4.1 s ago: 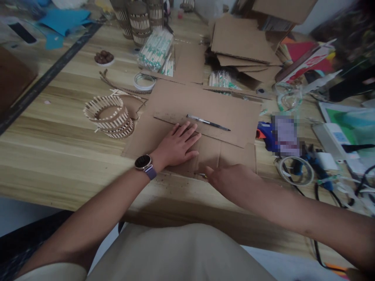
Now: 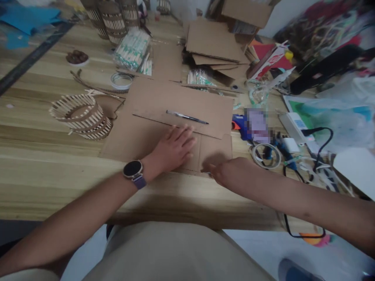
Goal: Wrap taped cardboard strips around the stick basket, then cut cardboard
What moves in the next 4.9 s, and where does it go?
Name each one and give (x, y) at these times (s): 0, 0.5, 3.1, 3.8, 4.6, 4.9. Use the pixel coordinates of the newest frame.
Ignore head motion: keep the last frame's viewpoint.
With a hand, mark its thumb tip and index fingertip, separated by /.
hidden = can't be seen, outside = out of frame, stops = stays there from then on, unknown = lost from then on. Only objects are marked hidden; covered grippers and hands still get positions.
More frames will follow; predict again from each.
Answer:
yellow and black utility knife: (211, 175) (206, 173) (233, 180) (250, 183) (182, 166) (184, 167)
left hand: (191, 153)/(194, 139) (207, 162)/(207, 143) unknown
right hand: (222, 170)/(210, 170) (217, 173)/(205, 170) (241, 176)/(237, 179) (250, 182)/(247, 181) (179, 169)/(183, 167) (182, 169)/(183, 164)

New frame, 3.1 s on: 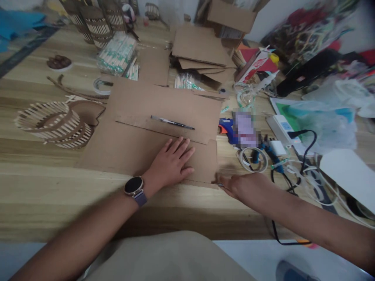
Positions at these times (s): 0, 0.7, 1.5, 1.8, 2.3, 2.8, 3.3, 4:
yellow and black utility knife: (221, 186) (238, 188) (167, 173) (169, 174) (164, 173) (164, 174) (170, 176) (178, 177)
right hand: (229, 182)/(225, 184) (239, 187)/(236, 186) (164, 177)/(169, 174) (166, 177)/(169, 171) (170, 174)/(166, 168) (174, 173)/(169, 171) (183, 175)/(176, 173) (187, 175)/(184, 175)

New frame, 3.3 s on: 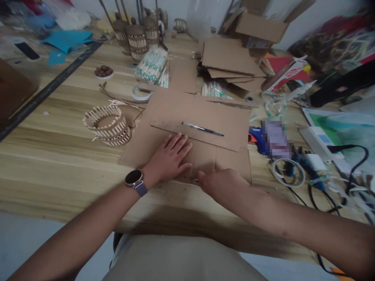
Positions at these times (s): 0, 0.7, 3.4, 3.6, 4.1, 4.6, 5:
yellow and black utility knife: (197, 180) (206, 183) (250, 196) (252, 197) (262, 200) (251, 194) (202, 182)
right hand: (212, 181)/(203, 178) (217, 182)/(211, 181) (256, 192)/(251, 192) (255, 195)/(255, 195) (262, 199)/(262, 197) (247, 194)/(252, 191) (202, 182)/(206, 180)

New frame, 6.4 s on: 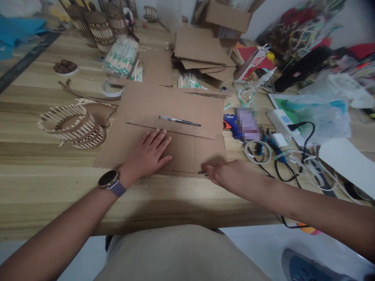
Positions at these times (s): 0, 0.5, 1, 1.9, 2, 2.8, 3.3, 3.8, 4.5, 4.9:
yellow and black utility knife: (207, 174) (223, 176) (234, 178) (238, 177) (238, 178) (225, 179) (230, 173) (163, 172) (158, 171) (157, 170)
left hand: (170, 156)/(170, 138) (170, 156)/(169, 138) (170, 157)/(169, 138) (170, 156)/(169, 138) (170, 156)/(169, 138) (171, 156)/(170, 138) (170, 155)/(169, 140) (145, 159)/(147, 143) stops
right hand: (215, 172)/(212, 173) (228, 174)/(229, 175) (235, 178)/(236, 177) (236, 178)/(239, 178) (236, 178)/(238, 177) (222, 180)/(218, 168) (223, 172)/(219, 164) (165, 175)/(168, 171) (159, 172)/(163, 171) (160, 172)/(163, 171)

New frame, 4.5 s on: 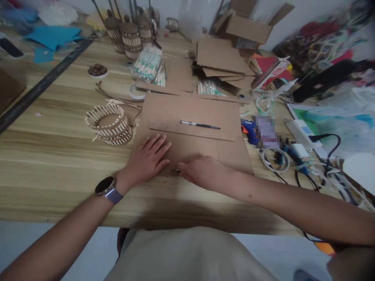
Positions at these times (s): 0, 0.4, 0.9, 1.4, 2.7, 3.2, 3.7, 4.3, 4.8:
yellow and black utility knife: (179, 172) (178, 171) (217, 163) (222, 165) (187, 172) (197, 174) (204, 167) (179, 171) (207, 174)
right hand: (182, 173)/(183, 172) (183, 173)/(184, 172) (189, 174)/(181, 176) (181, 176)/(177, 175) (199, 170)/(191, 171) (208, 170)/(198, 171) (205, 169)/(204, 169) (188, 170)/(185, 172) (216, 172)/(208, 172)

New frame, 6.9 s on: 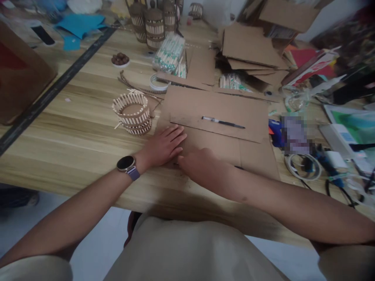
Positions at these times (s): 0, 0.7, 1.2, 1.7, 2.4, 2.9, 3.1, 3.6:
yellow and black utility knife: (233, 166) (190, 167) (209, 171) (216, 175) (182, 170) (234, 169) (233, 171) (242, 173)
large brown cardboard sheet: (214, 131) (214, 131) (214, 131) (225, 135) stops
left hand: (182, 148)/(185, 136) (181, 149)/(185, 136) (181, 149)/(185, 136) (193, 152)/(196, 145) (193, 150)/(196, 137) (193, 151)/(199, 139) stops
right hand: (191, 162)/(186, 167) (206, 168)/(199, 170) (225, 169)/(211, 169) (215, 177)/(214, 174) (188, 169)/(189, 171) (191, 171)/(186, 169) (190, 172)/(186, 171) (201, 174)/(197, 172)

